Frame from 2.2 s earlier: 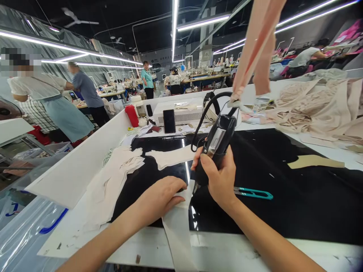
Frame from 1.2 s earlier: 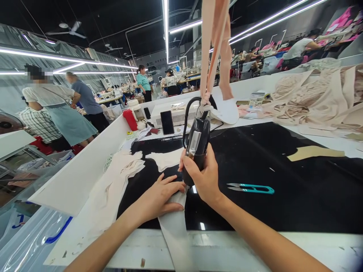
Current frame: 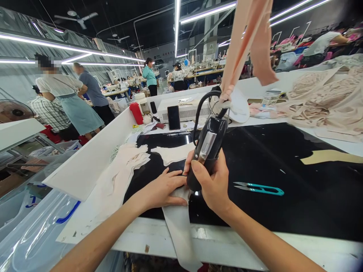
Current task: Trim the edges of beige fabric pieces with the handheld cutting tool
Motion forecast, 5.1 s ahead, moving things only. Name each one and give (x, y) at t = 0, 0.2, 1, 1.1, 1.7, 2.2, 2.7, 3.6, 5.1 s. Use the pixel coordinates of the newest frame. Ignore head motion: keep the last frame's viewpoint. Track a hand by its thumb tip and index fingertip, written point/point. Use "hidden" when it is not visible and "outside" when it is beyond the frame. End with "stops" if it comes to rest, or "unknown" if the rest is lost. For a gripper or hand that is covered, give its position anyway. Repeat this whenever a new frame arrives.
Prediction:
black handheld cutting tool: (208, 150) (205, 151) (211, 149) (212, 150) (222, 155) (230, 158) (235, 164) (204, 136) (208, 144)
beige fabric piece: (178, 221) (179, 220) (177, 204) (181, 203) (176, 204) (178, 206) (178, 210) stops
left hand: (186, 207)/(194, 187) (186, 206)/(194, 187) (176, 205)/(185, 207) (173, 205)/(184, 208) (171, 191)/(182, 189) (179, 187)/(188, 185) (179, 192)/(186, 190) (179, 192)/(187, 189) (176, 195)/(186, 193)
right hand: (189, 160)/(197, 150) (187, 160)/(195, 154) (192, 162)/(197, 149) (192, 163)/(197, 150) (198, 167)/(206, 152) (204, 174)/(211, 157) (210, 176)/(215, 158) (187, 145)/(195, 136) (187, 154)/(196, 145)

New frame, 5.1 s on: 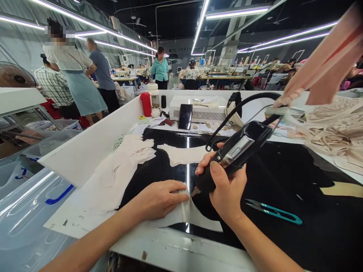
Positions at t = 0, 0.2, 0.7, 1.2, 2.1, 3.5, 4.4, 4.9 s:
black handheld cutting tool: (235, 153) (234, 153) (241, 157) (241, 159) (285, 183) (246, 165) (289, 135) (289, 135)
beige fabric piece: (179, 215) (179, 214) (188, 215) (188, 217) (181, 198) (184, 205) (174, 207) (180, 204)
left hand: (179, 199)/(189, 199) (179, 198)/(189, 198) (189, 211)/(193, 209) (186, 213)/(193, 211) (197, 224)/(200, 222) (191, 223)/(200, 219) (177, 186)/(174, 187) (186, 180)/(181, 168)
right hand: (208, 160)/(218, 151) (209, 159)/(219, 151) (214, 163)/(225, 151) (213, 166)/(224, 156) (241, 189)/(254, 173) (214, 170)/(226, 161) (253, 195)/(258, 187) (190, 203)/(184, 208)

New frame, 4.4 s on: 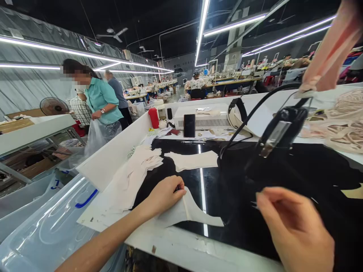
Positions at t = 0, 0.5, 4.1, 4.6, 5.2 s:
beige fabric piece: (181, 210) (185, 205) (156, 187) (174, 204) (176, 215)
left hand: (184, 190)/(181, 192) (187, 181)/(184, 172) (151, 166)/(152, 170) (167, 180)/(167, 186) (182, 195)/(176, 203)
right hand: (252, 195)/(259, 188) (194, 203)/(190, 210) unknown

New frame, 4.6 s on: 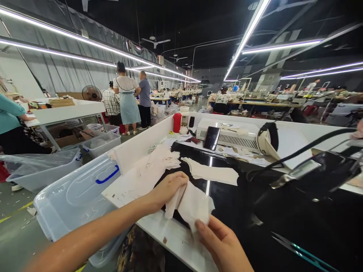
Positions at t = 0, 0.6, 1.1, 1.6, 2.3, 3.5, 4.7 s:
black handheld cutting tool: (301, 175) (301, 175) (301, 175) (301, 175) (301, 175) (335, 194) (277, 195)
beige fabric piece: (192, 204) (191, 215) (196, 231) (193, 227) (188, 201) (194, 205) (191, 202)
left hand: (188, 180)/(186, 186) (201, 198)/(190, 205) (207, 215)/(200, 222) (181, 217)/(175, 220) (192, 211)/(199, 211) (194, 217)/(205, 218) (213, 233)/(211, 235)
right hand: (198, 218)/(187, 213) (195, 226)/(193, 233) (212, 235)/(193, 222) (216, 204)/(213, 208) (211, 190)/(205, 189) (303, 186)/(311, 180) (241, 195)/(258, 184)

